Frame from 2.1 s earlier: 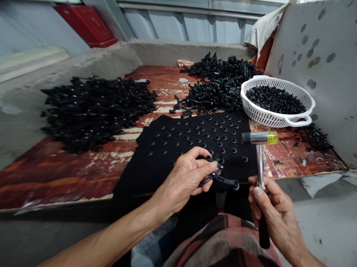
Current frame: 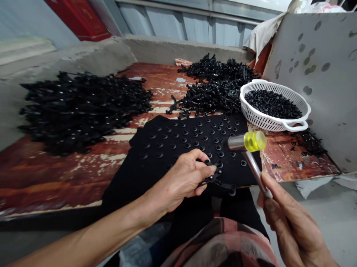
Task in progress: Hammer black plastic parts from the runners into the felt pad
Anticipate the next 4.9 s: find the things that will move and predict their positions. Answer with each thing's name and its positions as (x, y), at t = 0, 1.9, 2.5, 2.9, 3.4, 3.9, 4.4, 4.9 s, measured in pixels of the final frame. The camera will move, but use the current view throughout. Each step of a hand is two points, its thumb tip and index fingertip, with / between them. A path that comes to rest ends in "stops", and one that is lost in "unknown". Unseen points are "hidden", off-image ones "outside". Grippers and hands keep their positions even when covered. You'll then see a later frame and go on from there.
small mallet with yellow and black tips: (255, 167) hidden hidden hidden (202, 166) (175, 176) (179, 159) (171, 159)
black plastic branched part: (173, 105) (173, 105) (168, 88) (204, 173) (181, 187) (153, 201) (156, 208) (118, 207)
left hand: (221, 166)/(210, 162) (174, 102)/(171, 103) (172, 92)/(169, 94) (189, 166)/(180, 173) (152, 181)/(173, 178) (155, 184)/(165, 185) (155, 188)/(155, 210) (128, 183)/(120, 204)

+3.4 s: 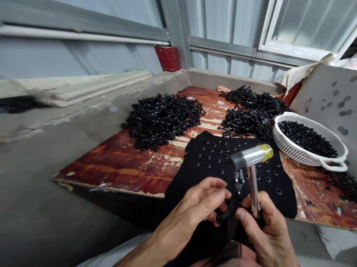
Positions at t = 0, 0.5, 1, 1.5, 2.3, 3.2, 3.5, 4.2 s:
small mallet with yellow and black tips: (253, 185) (229, 188) (231, 174) (226, 173) (240, 183) (235, 179) (236, 180) (217, 169)
black plastic branched part: (234, 199) (212, 206) (211, 213) (187, 203) (182, 174) stops
left hand: (225, 189)/(226, 190) (225, 192)/(222, 194) (220, 195)/(211, 214) (201, 186)/(188, 201) (194, 165)/(183, 172) (196, 165)/(186, 170) stops
right hand: (240, 210)/(240, 213) (224, 216)/(224, 219) (224, 200)/(222, 184) (222, 195)/(219, 189) (235, 207)/(234, 203) (235, 203)/(231, 196) (235, 203)/(231, 197) (233, 202)/(222, 172)

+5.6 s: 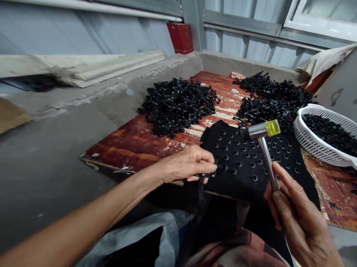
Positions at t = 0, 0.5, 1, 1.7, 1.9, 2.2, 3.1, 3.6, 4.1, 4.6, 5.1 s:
small mallet with yellow and black tips: (268, 159) (272, 172) (269, 179) (258, 180) (257, 180) (252, 177) (265, 176) (265, 179) (283, 179) (266, 161) (250, 158)
black plastic branched part: (205, 177) (212, 171) (222, 187) (225, 183) (225, 183) (225, 183) (224, 186) (224, 186) (229, 176) (243, 187) (248, 202)
left hand: (221, 172)/(207, 175) (226, 171)/(212, 173) (237, 186)/(221, 186) (241, 182)/(224, 182) (241, 182)/(223, 183) (241, 182)/(224, 182) (243, 184)/(224, 181) (242, 182)/(225, 180) (239, 166)/(228, 167) (241, 175)/(235, 178) (240, 206)/(239, 201)
right hand: (273, 198)/(274, 165) (278, 209)/(278, 180) (278, 216)/(277, 184) (274, 218)/(269, 185) (273, 217)/(268, 184) (276, 219)/(265, 183) (281, 225)/(274, 184) (282, 225)/(273, 186) (284, 211)/(273, 199) (264, 189)/(264, 191) (251, 190)/(250, 189)

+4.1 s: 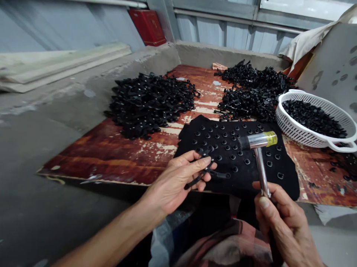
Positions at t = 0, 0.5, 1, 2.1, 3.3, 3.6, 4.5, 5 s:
small mallet with yellow and black tips: (261, 168) (241, 151) (224, 151) (258, 169) (242, 156) (238, 158) (247, 153) (263, 162)
black plastic branched part: (204, 171) (218, 181) (222, 196) (209, 170) (210, 173) (212, 169) (211, 170) (198, 175)
left hand: (214, 159)/(203, 162) (217, 169)/(211, 173) (214, 201)/(214, 195) (212, 165)/(203, 175) (216, 166)/(203, 177) (221, 165)/(209, 173) (221, 166)/(209, 175) (225, 166)/(207, 174)
right hand: (261, 198)/(253, 188) (239, 180)/(239, 182) (224, 184)/(224, 182) (259, 192)/(252, 187) (260, 193)/(250, 163) (259, 191)/(244, 163) (263, 194)/(248, 162) (260, 189)/(253, 177)

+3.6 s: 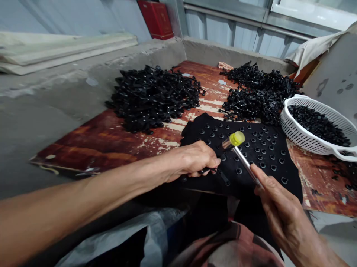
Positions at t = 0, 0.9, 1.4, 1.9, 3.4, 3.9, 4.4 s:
small mallet with yellow and black tips: (244, 159) (253, 155) (268, 165) (252, 150) (272, 175) (260, 175) (316, 186)
black plastic branched part: (216, 170) (215, 171) (203, 175) (225, 192) (218, 187) (218, 185) (200, 175)
left hand: (225, 165)/(212, 174) (225, 167)/(212, 175) (231, 168)/(212, 174) (244, 184)/(235, 184) (232, 176)/(231, 180) (232, 175)/(231, 178) (197, 178)/(202, 174)
right hand: (263, 195)/(251, 165) (267, 198)/(255, 165) (266, 193)/(257, 180) (251, 177)/(246, 178) (292, 223)/(288, 191) (289, 222)/(273, 192) (312, 213)/(311, 194)

